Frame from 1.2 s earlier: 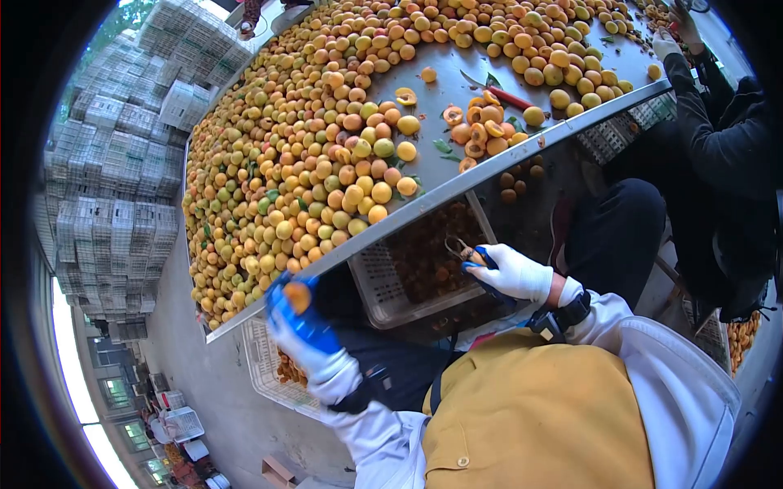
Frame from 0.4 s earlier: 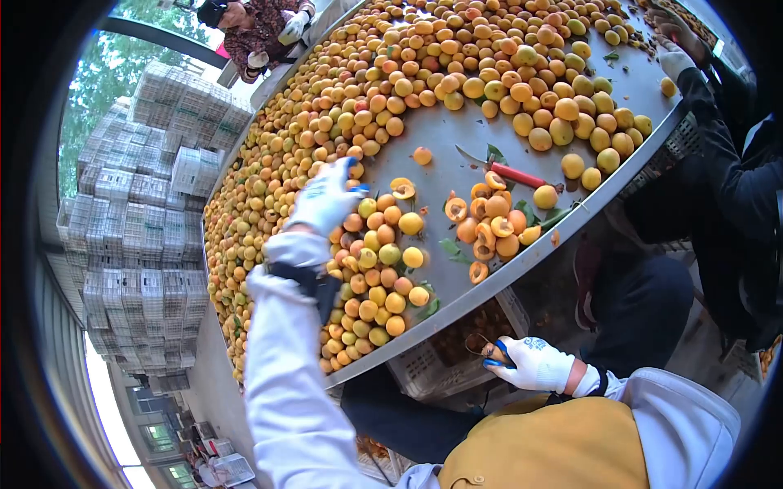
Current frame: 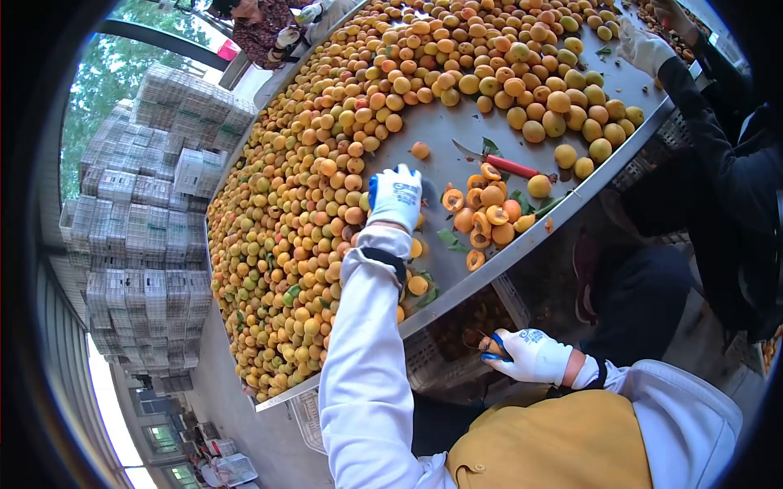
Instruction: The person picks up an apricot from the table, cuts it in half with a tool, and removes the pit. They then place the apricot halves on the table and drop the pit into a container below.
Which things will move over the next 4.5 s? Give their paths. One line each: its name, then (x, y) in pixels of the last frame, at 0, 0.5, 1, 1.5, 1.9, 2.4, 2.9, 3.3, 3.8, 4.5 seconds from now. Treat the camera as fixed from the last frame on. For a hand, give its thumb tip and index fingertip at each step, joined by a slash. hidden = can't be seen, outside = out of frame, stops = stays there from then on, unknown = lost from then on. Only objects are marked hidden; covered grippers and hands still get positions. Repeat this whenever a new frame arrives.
wooden-handled pitting tool with metal loop: (491, 344) (499, 330) (490, 344) (490, 339) (495, 344) (491, 347) (494, 342) (492, 346) (487, 365) (495, 353)
yellow apricot half with pit: (409, 219) (425, 291) (460, 333) (473, 332) (477, 336) (469, 340) (477, 332) (476, 338) (471, 353) (477, 347)
left hand: (408, 189)/(410, 180) (415, 283)/(421, 266) (436, 321)/(460, 303) (442, 320)/(471, 302) (446, 328)/(480, 306) (428, 324)/(471, 305) (456, 327)/(469, 304) (446, 331)/(472, 310) (437, 325)/(475, 321) (438, 329)/(472, 326)
right hand: (486, 362)/(501, 348) (494, 350)/(493, 337) (486, 363)/(489, 347) (489, 360)/(493, 350) (488, 362)/(490, 354) (489, 358)/(496, 369) (486, 354)/(485, 357) (487, 364)/(492, 362) (489, 379)/(498, 384) (492, 372)/(501, 362)

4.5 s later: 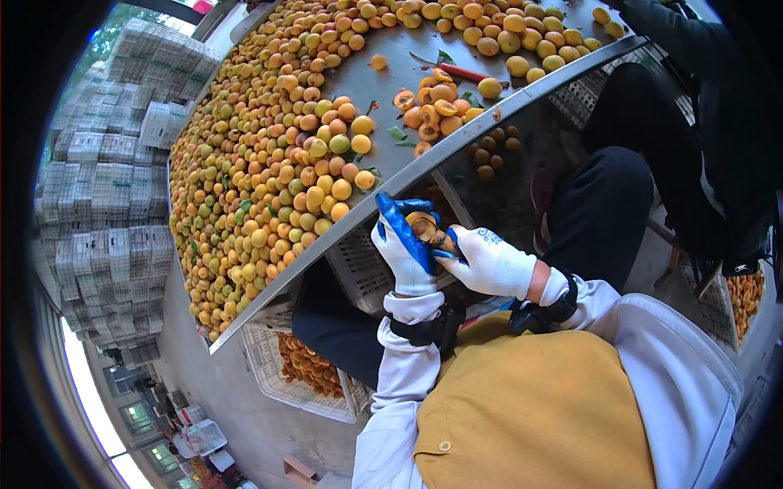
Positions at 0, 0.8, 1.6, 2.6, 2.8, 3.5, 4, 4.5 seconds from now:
wooden-handled pitting tool with metal loop: (442, 240) (442, 243) (441, 248) (437, 247) (437, 253) (439, 272) (437, 253) (435, 273)
yellow apricot half with pit: (421, 225) (416, 232) (422, 230) (416, 229) (418, 234) (420, 251) (418, 237) (417, 253)
left hand: (378, 200)/(416, 206) (380, 199)/(418, 215) (376, 205)/(419, 210) (376, 207)/(427, 213) (378, 213)/(423, 220) (405, 215)/(423, 243) (391, 210)/(425, 221) (402, 218)/(425, 247)
right hand: (438, 259)/(449, 253) (440, 266)/(446, 261) (445, 253)/(450, 280) (434, 264)/(434, 271) (440, 267)/(441, 281) (438, 286)/(446, 293) (434, 268)/(440, 274) (441, 276)/(449, 294)

